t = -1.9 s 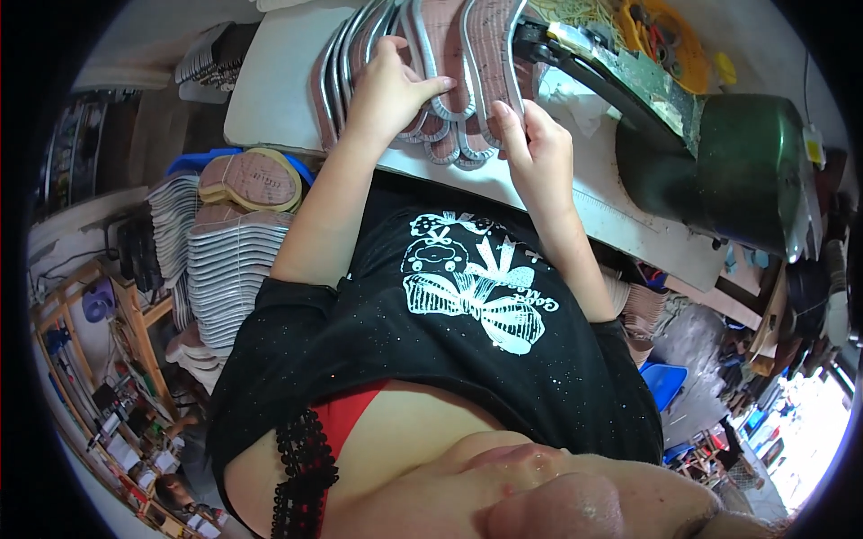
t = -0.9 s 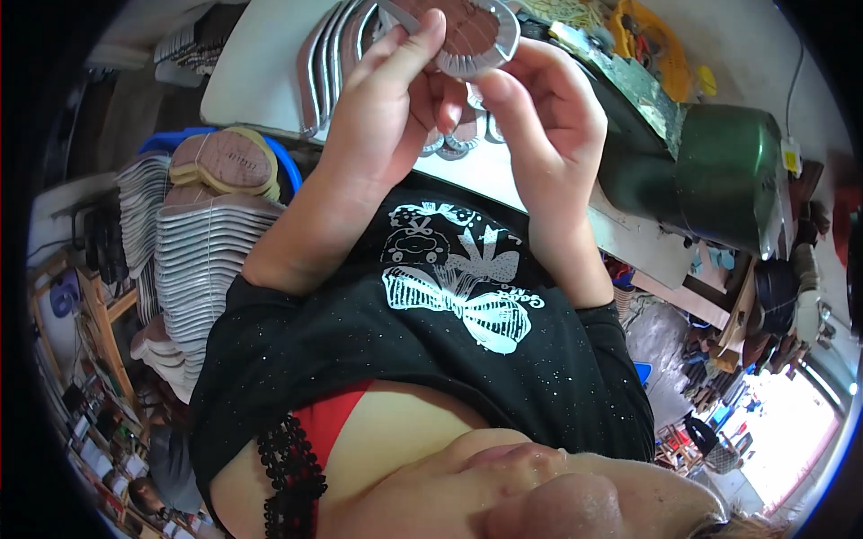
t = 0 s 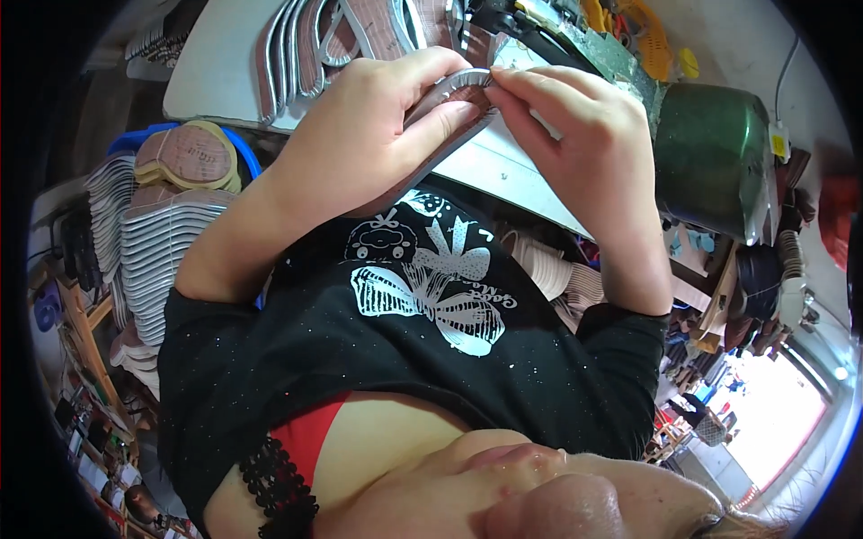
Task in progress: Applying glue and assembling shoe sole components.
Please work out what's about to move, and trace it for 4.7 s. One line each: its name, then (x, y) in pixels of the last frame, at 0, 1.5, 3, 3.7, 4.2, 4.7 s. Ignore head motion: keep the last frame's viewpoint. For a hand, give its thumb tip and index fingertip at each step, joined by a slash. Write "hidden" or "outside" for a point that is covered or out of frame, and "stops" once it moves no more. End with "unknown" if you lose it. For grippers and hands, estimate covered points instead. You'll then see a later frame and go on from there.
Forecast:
silver-edged brown insole: (425, 137) (388, 127) outside outside outside outside
left hand: (460, 114)/(463, 87) (516, 207)/(511, 43) outside outside outside outside
right hand: (498, 102)/(512, 91) (552, 116)/(526, 57) (532, 37)/(496, 31) (535, 17)/(490, 15) (542, 17)/(494, 9) (544, 24)/(499, 14)

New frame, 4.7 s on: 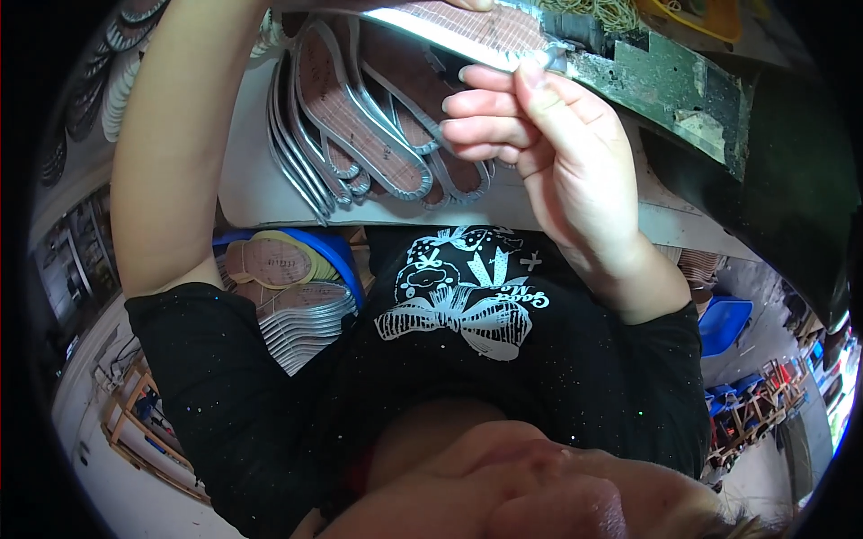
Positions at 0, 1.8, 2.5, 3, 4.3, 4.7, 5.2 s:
silver-edged brown insole: (452, 27) (365, 347) (349, 351) (388, 355) (240, 373) (162, 366) (195, 331)
glue bottle with blue cap: hidden hidden hidden hidden (231, 43) (231, 43) (218, 25)
left hand: (479, 4)/(433, 12) (393, 315)/(358, 323) (481, 383)/(434, 363) (500, 386)/(484, 334) (325, 415)/(150, 357) (207, 435)/(119, 288) (153, 329)/(117, 268)
right hand: (538, 69)/(470, 78) (454, 387)/(452, 400) (473, 423)/(488, 334) (501, 395)/(494, 309) (290, 407)/(209, 231) outside outside

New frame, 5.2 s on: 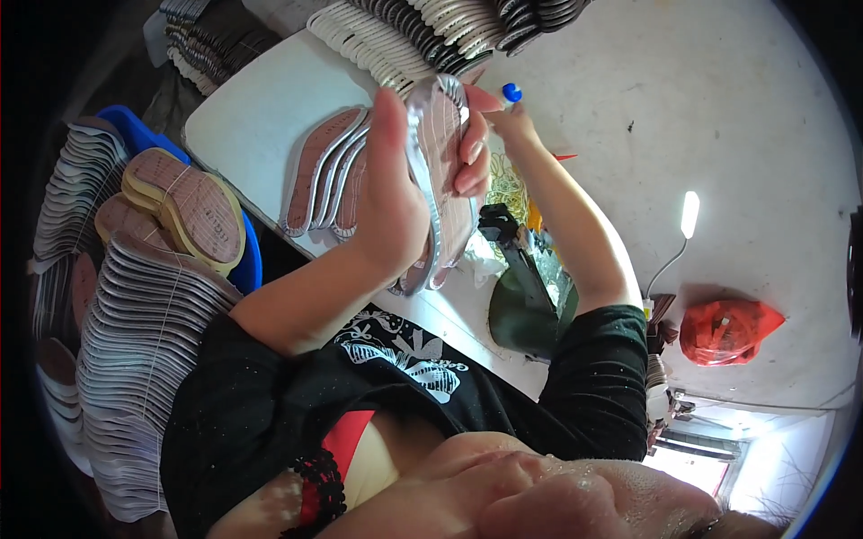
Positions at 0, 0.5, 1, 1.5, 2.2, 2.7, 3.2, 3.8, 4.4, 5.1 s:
silver-edged brown insole: (442, 182) (476, 258) (483, 305) (479, 309) (480, 305) (481, 305) (481, 305) (482, 304) (471, 281) (465, 268)
glue bottle with blue cap: (499, 105) (624, 223) (547, 287) (537, 279) (539, 272) (543, 268) (545, 265) (546, 264) (570, 163) (505, 132)
left hand: (381, 89)/(513, 109) (437, 131)/(526, 186) (479, 196)/(521, 261) (487, 199)/(522, 256) (478, 196)/(517, 257) (481, 197)/(512, 260) (481, 197)/(510, 260) (477, 195)/(517, 252) (453, 169)/(498, 209) (440, 162)/(492, 198)
right hand: (485, 114)/(502, 105) (645, 224)/(619, 163) (532, 295)/(545, 247) (529, 288)/(542, 244) (535, 285)/(535, 242) (539, 278)/(535, 242) (542, 275)/(535, 246) (547, 276)/(534, 243) (569, 149)/(577, 139) (522, 142)/(529, 141)

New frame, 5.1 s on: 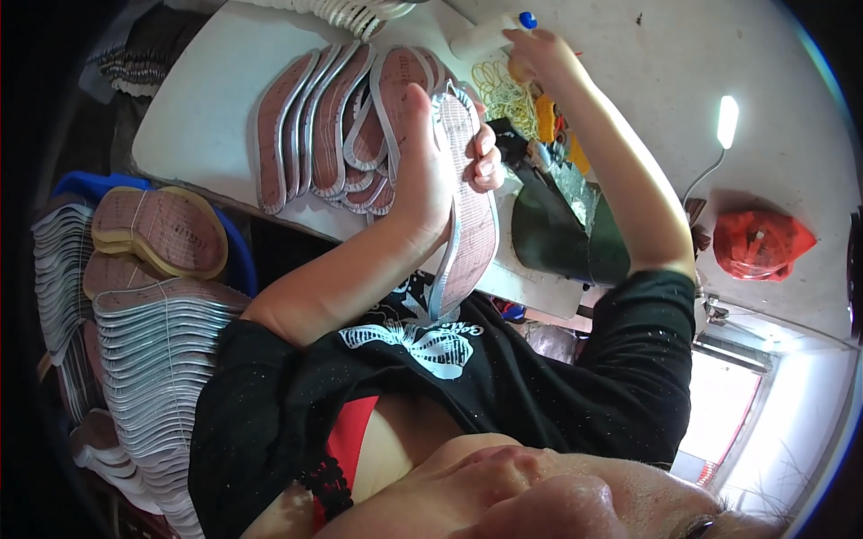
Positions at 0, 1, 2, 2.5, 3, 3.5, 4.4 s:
silver-edged brown insole: (468, 202) (498, 267) (546, 233) (518, 267) (534, 273) (533, 277) (520, 259)
glue bottle with blue cap: (488, 36) (535, 91) hidden hidden hidden hidden hidden
left hand: (409, 86)/(485, 114) (475, 155)/(539, 177) (559, 255)/(539, 191) (513, 169)/(553, 224) (548, 202)/(559, 217) (536, 196)/(568, 212) (533, 181)/(550, 192)
right hand: (510, 44)/(518, 42) (537, 244)/(544, 202) (570, 268)/(565, 241) (538, 260)/(566, 224) (554, 259)/(599, 236) (534, 255)/(553, 222) (601, 297)/(578, 213)

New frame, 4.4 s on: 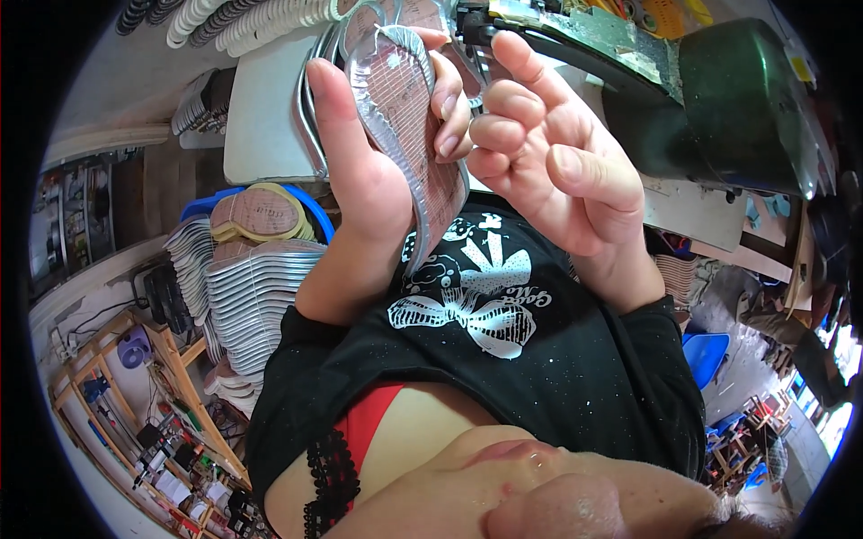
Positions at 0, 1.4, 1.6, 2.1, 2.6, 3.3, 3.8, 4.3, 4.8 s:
silver-edged brown insole: (415, 141) (464, 195) (454, 196) (441, 239) (446, 235) (400, 201) (413, 183) (408, 199) (427, 212)
left hand: (291, 76)/(442, 44) (509, 282)/(471, 136) (516, 285)/(488, 219) (508, 312)/(471, 304) (501, 325)/(483, 306) (319, 243)/(384, 132) (385, 246)/(411, 135) (333, 118)/(440, 101) (387, 108)/(488, 98)
right hand: (571, 157)/(485, 43) (521, 175)/(500, 189) (505, 210)/(500, 209) (491, 265)/(483, 225) (476, 233)/(484, 212) (458, 220)/(472, 190) (429, 209)/(442, 173) (452, 165)/(470, 63) (459, 134)/(441, 116)

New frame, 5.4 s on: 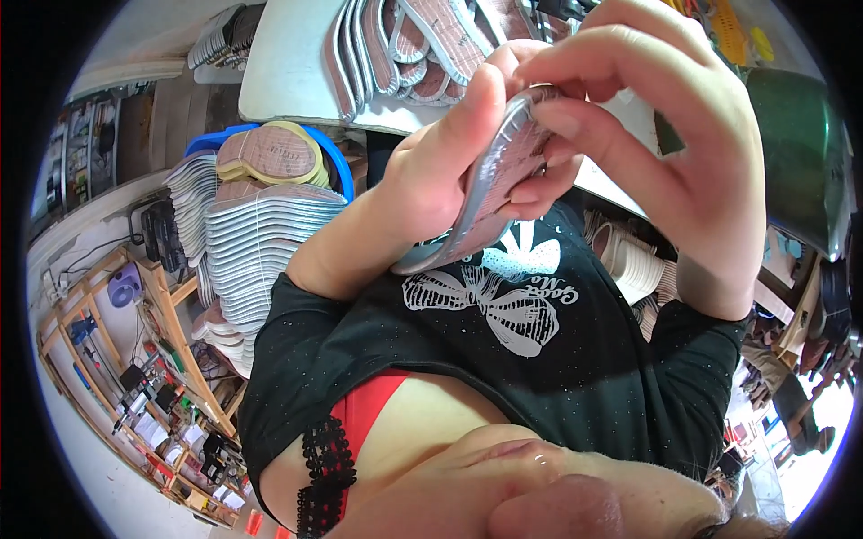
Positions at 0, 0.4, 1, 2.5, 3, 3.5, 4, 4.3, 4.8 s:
silver-edged brown insole: (499, 175) (496, 181) (499, 185) outside outside outside (432, 65) (446, 10) (403, 5)
left hand: (457, 40)/(588, 80) (421, 42)/(598, 115) (457, 39)/(611, 139) outside outside outside (444, 48)/(425, 0) (386, 9)/(332, 11) (383, 23)/(354, 16)
right hand: (565, 132)/(543, 57) (559, 113)/(552, 55) (574, 90)/(579, 72) (596, 8)/(543, 2) outside outside (457, 83)/(461, 59) (459, 43)/(482, 28) (398, 38)/outside

